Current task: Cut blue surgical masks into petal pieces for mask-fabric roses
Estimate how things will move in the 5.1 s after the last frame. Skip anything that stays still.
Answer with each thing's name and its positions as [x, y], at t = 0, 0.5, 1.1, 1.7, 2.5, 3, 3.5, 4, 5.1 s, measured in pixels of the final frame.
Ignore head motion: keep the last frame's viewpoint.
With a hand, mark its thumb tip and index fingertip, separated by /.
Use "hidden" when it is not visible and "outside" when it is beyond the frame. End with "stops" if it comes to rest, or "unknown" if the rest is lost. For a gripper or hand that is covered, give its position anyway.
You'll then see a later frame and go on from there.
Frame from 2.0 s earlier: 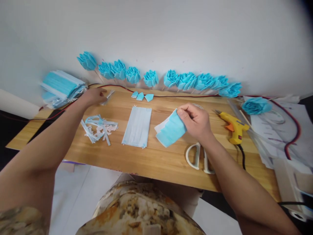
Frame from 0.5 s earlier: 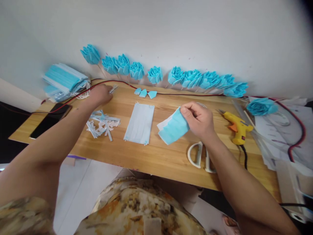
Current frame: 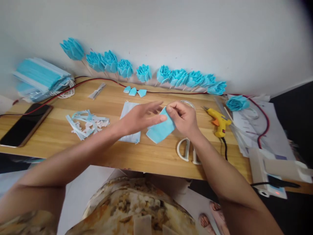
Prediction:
blue mask fabric sheet: [161, 129] [160, 124] [164, 111] [167, 110] [172, 114] [174, 119] [175, 112] [166, 120] [153, 106]
left hand: [168, 117]/[165, 108] [165, 113]/[159, 120] [159, 110]/[152, 112] [162, 110]/[153, 115] [165, 116]/[163, 122] [170, 125]/[168, 130] [161, 109]/[163, 111] [171, 110]/[167, 115] [152, 93]/[148, 100]
right hand: [166, 107]/[166, 114] [168, 105]/[164, 111] [182, 95]/[180, 104] [185, 94]/[183, 103] [185, 93]/[183, 103] [180, 95]/[179, 105] [194, 94]/[189, 101] [167, 107]/[170, 100] [155, 118]/[151, 103]

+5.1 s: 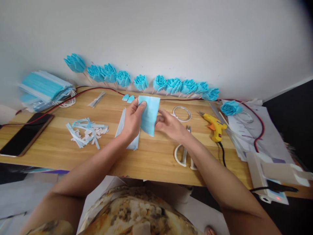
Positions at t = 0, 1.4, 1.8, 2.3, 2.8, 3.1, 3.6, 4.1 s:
blue mask fabric sheet: [149, 114] [156, 132] [159, 135] [157, 137] [159, 135] [158, 130] stops
left hand: [148, 101]/[144, 108] [147, 140]/[138, 147] [149, 144]/[140, 150] [149, 145]/[137, 153] [150, 147]/[138, 156] [125, 108]/[126, 110] [127, 101]/[128, 101] [130, 100]/[132, 96]
right hand: [151, 125]/[148, 110] [163, 114]/[164, 118] [163, 116]/[163, 119] [162, 117]/[163, 120] [166, 115]/[166, 118] [164, 117]/[164, 120] stops

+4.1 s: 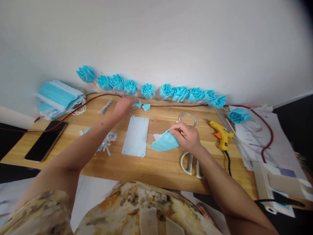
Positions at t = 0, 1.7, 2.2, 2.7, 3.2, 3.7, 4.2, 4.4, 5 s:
blue mask fabric sheet: [164, 142] [165, 142] [163, 146] [162, 146] [163, 144] [163, 145] [163, 151] [161, 149] [167, 126]
left hand: [137, 107]/[138, 103] [138, 112]/[139, 106] [58, 119]/[62, 111] [127, 108]/[128, 100] [132, 106]/[131, 101] [125, 108]/[127, 100] [59, 134]/[62, 113] [145, 144]/[147, 126] [163, 129]/[159, 132]
right hand: [169, 129]/[169, 132] [170, 128]/[170, 132] [168, 131]/[168, 135] [166, 133]/[166, 136] [167, 132]/[166, 135] [167, 132]/[167, 136] [166, 136]/[166, 139] [162, 135]/[162, 138] [177, 108]/[174, 112]

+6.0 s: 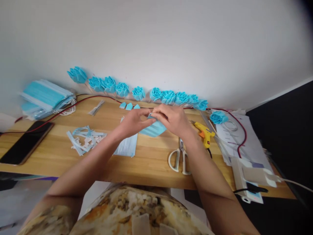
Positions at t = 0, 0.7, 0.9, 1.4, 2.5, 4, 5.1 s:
blue mask fabric sheet: [154, 129] [145, 102] [148, 103] [159, 118] [171, 109] [160, 110] [150, 104]
left hand: [155, 118]/[154, 118] [141, 91]/[135, 97] [143, 91]/[139, 98] [161, 105]/[159, 109] [167, 113]/[161, 117] [165, 103]/[162, 103] [149, 90]/[141, 103]
right hand: [152, 112]/[153, 115] [144, 117]/[149, 120] [144, 120]/[148, 123] [161, 104]/[162, 104] [183, 91]/[181, 100] [158, 105]/[163, 91] [157, 112]/[153, 102]

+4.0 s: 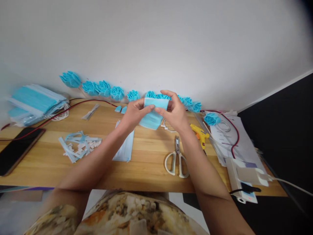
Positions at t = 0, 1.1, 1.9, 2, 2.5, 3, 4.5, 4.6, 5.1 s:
blue mask fabric sheet: [154, 113] [145, 108] [152, 119] [153, 121] [158, 122] [167, 116] [145, 108] [143, 108] [147, 111]
left hand: [158, 106]/[156, 106] [142, 94]/[135, 107] [156, 105]/[152, 111] [159, 107]/[154, 109] [163, 116]/[158, 117] [163, 123]/[157, 124] [143, 96]/[140, 103] [141, 96]/[139, 102] [144, 100]/[143, 104]
right hand: [152, 109]/[157, 94] [151, 116]/[148, 105] [155, 108]/[158, 112] [158, 107]/[161, 112] [163, 103]/[163, 107] [175, 99]/[174, 104] [136, 121]/[147, 126] [137, 123]/[147, 127] [148, 112]/[153, 119]

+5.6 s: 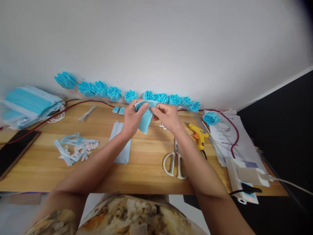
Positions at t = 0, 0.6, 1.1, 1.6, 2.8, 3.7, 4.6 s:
blue mask fabric sheet: [146, 116] [140, 109] [147, 117] [152, 128] [165, 119] [150, 129] [149, 128]
left hand: [150, 102]/[145, 106] [141, 98]/[136, 103] [150, 105]/[145, 108] [158, 117]/[154, 118] unknown
right hand: [147, 106]/[156, 117] [138, 122]/[147, 128] [153, 108]/[151, 104] [151, 114]/[153, 114] [169, 102]/[172, 107] [149, 112]/[155, 116] [148, 113]/[149, 117]

